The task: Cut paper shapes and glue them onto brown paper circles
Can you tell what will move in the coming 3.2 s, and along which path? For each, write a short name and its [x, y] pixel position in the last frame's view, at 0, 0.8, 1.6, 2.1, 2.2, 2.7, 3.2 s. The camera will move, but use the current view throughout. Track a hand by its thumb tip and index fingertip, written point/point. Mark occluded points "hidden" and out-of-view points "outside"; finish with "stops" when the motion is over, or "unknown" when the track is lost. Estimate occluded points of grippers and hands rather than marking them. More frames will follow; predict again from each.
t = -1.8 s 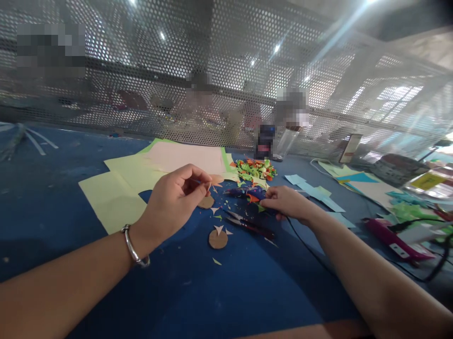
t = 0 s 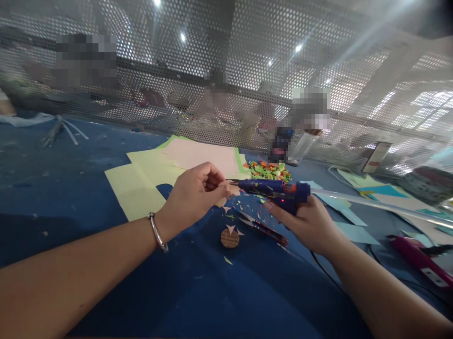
small peach paper cutout: [232, 190] [233, 192] [233, 191] [234, 192] [237, 195] [247, 201] [244, 211]
blue hot glue gun: [280, 191] [277, 193] [277, 185] [260, 197] [255, 198] stops
left hand: [235, 187]/[225, 185] [235, 188]/[226, 189] [232, 191]/[228, 193] [228, 190]/[231, 191] [229, 192]/[233, 192] [247, 204]/[245, 208] [248, 211]/[242, 213]
right hand: [266, 204]/[274, 216] [268, 205]/[282, 220] [265, 196]/[280, 216] [268, 197]/[282, 209] [265, 197]/[274, 206] [252, 208]/[252, 216] [249, 216]/[246, 223]

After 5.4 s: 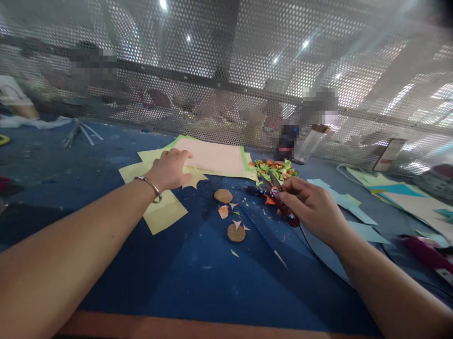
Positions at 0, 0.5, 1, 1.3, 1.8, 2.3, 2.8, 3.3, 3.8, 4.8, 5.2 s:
small dark red snips: [277, 191] [273, 194] [276, 195] [267, 196] [259, 209] [279, 193] [267, 211] [267, 213] [270, 199] [267, 202] [267, 202]
long wide yellow paper strip: [157, 202] [156, 193] [154, 181] [146, 184] [208, 202] [212, 186] [225, 228] [182, 273] [191, 261] stops
right hand: [278, 195]/[286, 201] [275, 202]/[281, 207] [270, 200]/[278, 202] [254, 206]/[258, 198] [239, 226]/[245, 219] [260, 204]/[263, 204] [248, 222]/[258, 220] [246, 222]/[255, 220] [257, 203]/[256, 203] [259, 206]/[268, 218] [259, 206]/[267, 219]

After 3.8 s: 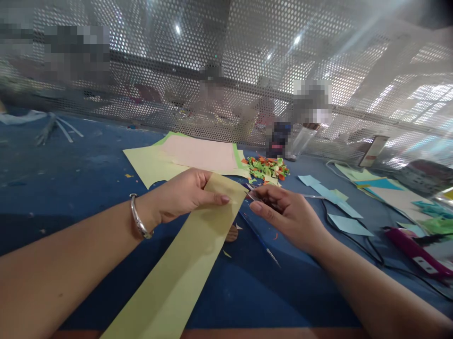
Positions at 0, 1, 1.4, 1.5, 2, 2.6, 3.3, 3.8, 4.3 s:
small dark red snips: [263, 199] [260, 202] [260, 203] [260, 202] [258, 201] [258, 201] [256, 204] stops
left hand: [236, 202]/[236, 197] [238, 208]/[237, 207] [239, 208]/[237, 208] [240, 207]/[239, 209] [244, 204]/[245, 206] [247, 203]/[245, 209] [247, 210]/[247, 217] [246, 213]/[243, 221] [247, 215]/[242, 222]
right hand: [250, 204]/[249, 203] [252, 207]/[261, 219] [252, 207]/[260, 220] [252, 208]/[260, 220] [253, 205]/[261, 219] [252, 207]/[262, 221] [250, 210]/[261, 224] [248, 214]/[263, 227] [248, 214]/[260, 226]

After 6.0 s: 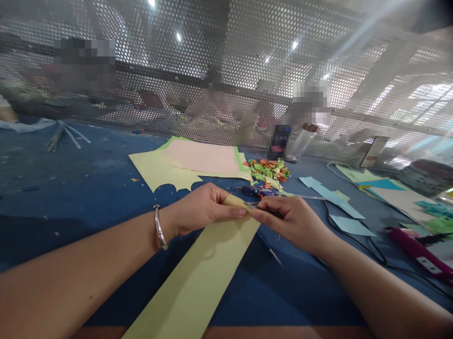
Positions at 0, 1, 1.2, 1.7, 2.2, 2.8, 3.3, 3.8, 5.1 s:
long wide yellow paper strip: [197, 270] [200, 271] [206, 270] [210, 270] [209, 270] [209, 270] [210, 273] [211, 274] [207, 278]
left hand: [253, 213]/[250, 223] [252, 212]/[247, 224] [249, 208]/[248, 220] [250, 209]/[247, 222] [252, 213]/[247, 225] [251, 215]/[248, 226] [252, 217]/[246, 231] [253, 218]/[241, 233] [255, 228]/[224, 232]

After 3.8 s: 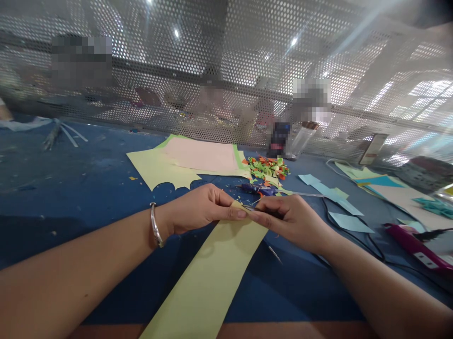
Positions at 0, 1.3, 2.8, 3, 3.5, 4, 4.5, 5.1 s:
small dark red snips: [256, 209] [253, 211] [254, 210] [254, 210] [253, 210] [266, 198] [264, 210] [264, 213]
long wide yellow paper strip: [209, 271] [204, 277] [213, 276] [212, 276] [211, 280] [145, 239] [162, 204] [162, 204]
left hand: [252, 215]/[240, 231] [253, 225]/[223, 230] [247, 218]/[237, 229] [247, 218]/[237, 229] [248, 221]/[235, 231] [193, 170]/[187, 176] [236, 207]/[234, 210] [247, 222]/[245, 229]
right hand: [249, 215]/[260, 226] [246, 218]/[257, 228] [249, 216]/[262, 228] [249, 216]/[262, 229] [247, 215]/[259, 228] [253, 205]/[267, 214] [258, 214]/[269, 217] [259, 216]/[267, 217]

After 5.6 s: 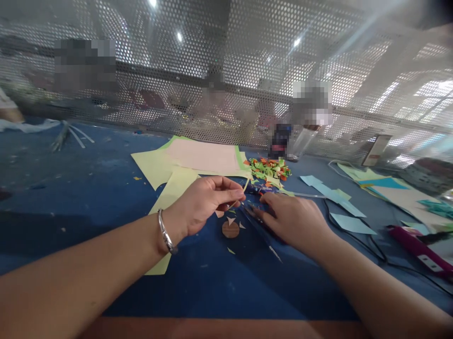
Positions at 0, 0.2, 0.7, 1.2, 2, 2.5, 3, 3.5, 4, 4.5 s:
small dark red snips: [256, 216] [269, 227] stops
thin yellow paper sliver: [246, 186] [246, 187] [245, 189] [246, 192] [247, 195] [248, 196] [249, 198] stops
left hand: [247, 194]/[241, 195] [246, 195]/[240, 191] [249, 198]/[239, 195] [249, 197]/[243, 196] [250, 200]/[242, 197] [254, 200]/[245, 196] [254, 203]/[246, 196] stops
right hand: [258, 209]/[264, 207] [252, 212]/[249, 205] [246, 219]/[238, 215] [250, 198]/[250, 199] [248, 196]/[251, 198] [249, 199]/[254, 198] [251, 198]/[256, 198] [252, 196]/[257, 194] [252, 196]/[258, 186] [253, 196]/[258, 187]

